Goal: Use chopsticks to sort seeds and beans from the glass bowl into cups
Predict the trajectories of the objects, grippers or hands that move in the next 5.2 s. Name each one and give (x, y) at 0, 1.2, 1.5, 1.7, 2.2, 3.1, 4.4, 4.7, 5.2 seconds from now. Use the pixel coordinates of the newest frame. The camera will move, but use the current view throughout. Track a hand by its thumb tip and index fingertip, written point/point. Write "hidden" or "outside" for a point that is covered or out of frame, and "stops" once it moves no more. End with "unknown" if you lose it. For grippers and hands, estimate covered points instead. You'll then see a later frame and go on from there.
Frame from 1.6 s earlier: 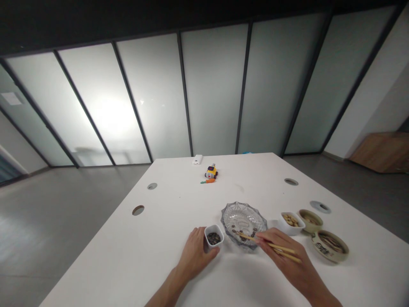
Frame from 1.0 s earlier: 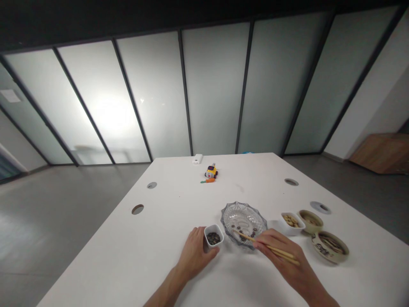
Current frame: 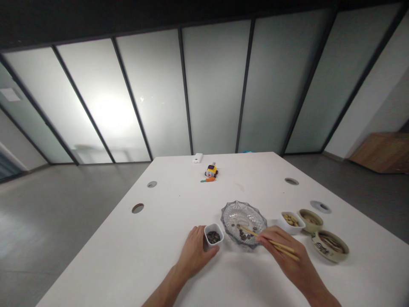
pair of wooden chopsticks: (268, 241) (269, 241) (266, 244) (268, 241) (264, 241) (267, 245) (268, 245) (279, 238) (276, 241)
right hand: (259, 238)/(258, 244) (262, 238)/(259, 242) (262, 240)/(258, 242) (262, 237)/(258, 242) (255, 237)/(254, 244) (258, 241)/(258, 249) (266, 240)/(260, 244) (272, 232)/(268, 229) (265, 236)/(268, 241)

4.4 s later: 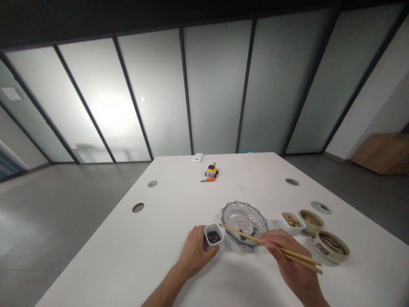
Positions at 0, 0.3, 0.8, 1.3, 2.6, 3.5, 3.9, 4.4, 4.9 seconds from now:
pair of wooden chopsticks: (268, 246) (279, 238) (277, 242) (278, 243) (270, 242) (269, 242) (264, 242) stops
right hand: (267, 240)/(260, 245) (273, 233)/(269, 230) (266, 237)/(268, 242) (265, 237)/(267, 244) (264, 235)/(264, 244) (262, 237)/(261, 244) (258, 237)/(258, 247) (261, 235)/(262, 244) (257, 239)/(259, 248)

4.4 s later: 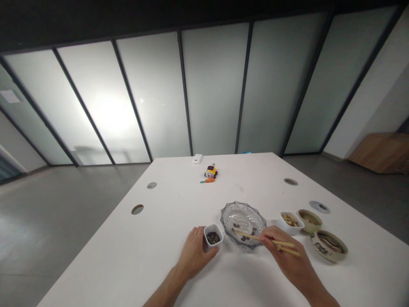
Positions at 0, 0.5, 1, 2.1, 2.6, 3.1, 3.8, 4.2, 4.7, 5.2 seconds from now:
pair of wooden chopsticks: (266, 240) (264, 242) (265, 239) (258, 240) (267, 241) (260, 242) (271, 244) (269, 238) (265, 240) (267, 244)
right hand: (260, 235)/(261, 244) (256, 239)/(258, 248) (258, 238)/(256, 240) (250, 240)/(248, 242) (263, 235)/(261, 241) (252, 242)/(252, 247) (266, 238)/(262, 242) (264, 235)/(262, 240) (257, 237)/(257, 244) (265, 239)/(262, 244)

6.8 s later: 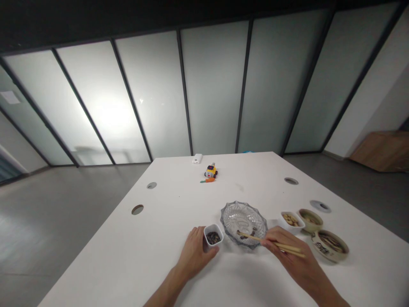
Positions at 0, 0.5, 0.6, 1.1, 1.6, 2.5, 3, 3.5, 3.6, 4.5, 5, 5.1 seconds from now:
pair of wooden chopsticks: (271, 242) (275, 241) (275, 239) (270, 242) (275, 242) (273, 243) (268, 244) (266, 245) (265, 245) (266, 246) (263, 252) (279, 246)
right hand: (261, 240)/(265, 249) (270, 237)/(266, 242) (270, 236)/(266, 242) (261, 239)/(262, 247) (265, 238)/(264, 244) (262, 240)/(264, 248) (260, 242)/(262, 252) (258, 242)/(259, 253) (257, 242)/(258, 252) (256, 245)/(256, 252) (258, 247)/(253, 251) (270, 238)/(264, 243)

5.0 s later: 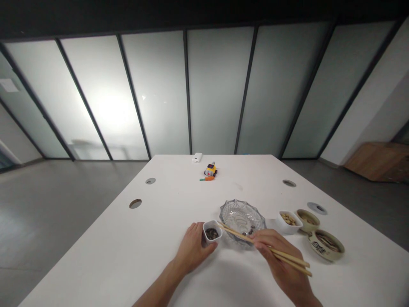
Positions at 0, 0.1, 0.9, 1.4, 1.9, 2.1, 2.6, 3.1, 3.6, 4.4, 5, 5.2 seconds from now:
pair of wooden chopsticks: (263, 246) (278, 241) (274, 241) (277, 243) (277, 242) (277, 241) (281, 236) (288, 239) (279, 241) (282, 240) (291, 241) (283, 239)
right hand: (258, 241)/(253, 245) (270, 233)/(263, 238) (264, 235)/(265, 246) (263, 236)/(265, 243) (264, 234)/(266, 242) (264, 234)/(267, 244) (273, 231)/(272, 236) (278, 228)/(275, 236) (268, 231)/(271, 242) (274, 233)/(274, 239) (281, 232)/(278, 239) (273, 231)/(273, 240)

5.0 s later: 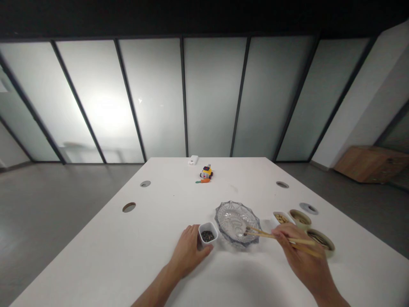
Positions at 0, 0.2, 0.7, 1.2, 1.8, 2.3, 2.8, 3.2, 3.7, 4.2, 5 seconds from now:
pair of wooden chopsticks: (283, 240) (276, 238) (272, 236) (272, 234) (274, 233) (268, 234) (270, 233) (270, 234) (271, 236) (278, 233) (273, 236)
right hand: (274, 230)/(272, 239) (266, 231)/(267, 240) (263, 231)/(264, 238) (262, 228)/(267, 237) (266, 229)/(265, 234) (259, 230)/(260, 235) (261, 229)/(262, 234) (260, 230)/(262, 235) (269, 228)/(263, 233) (271, 227)/(269, 233) (264, 231)/(266, 238)

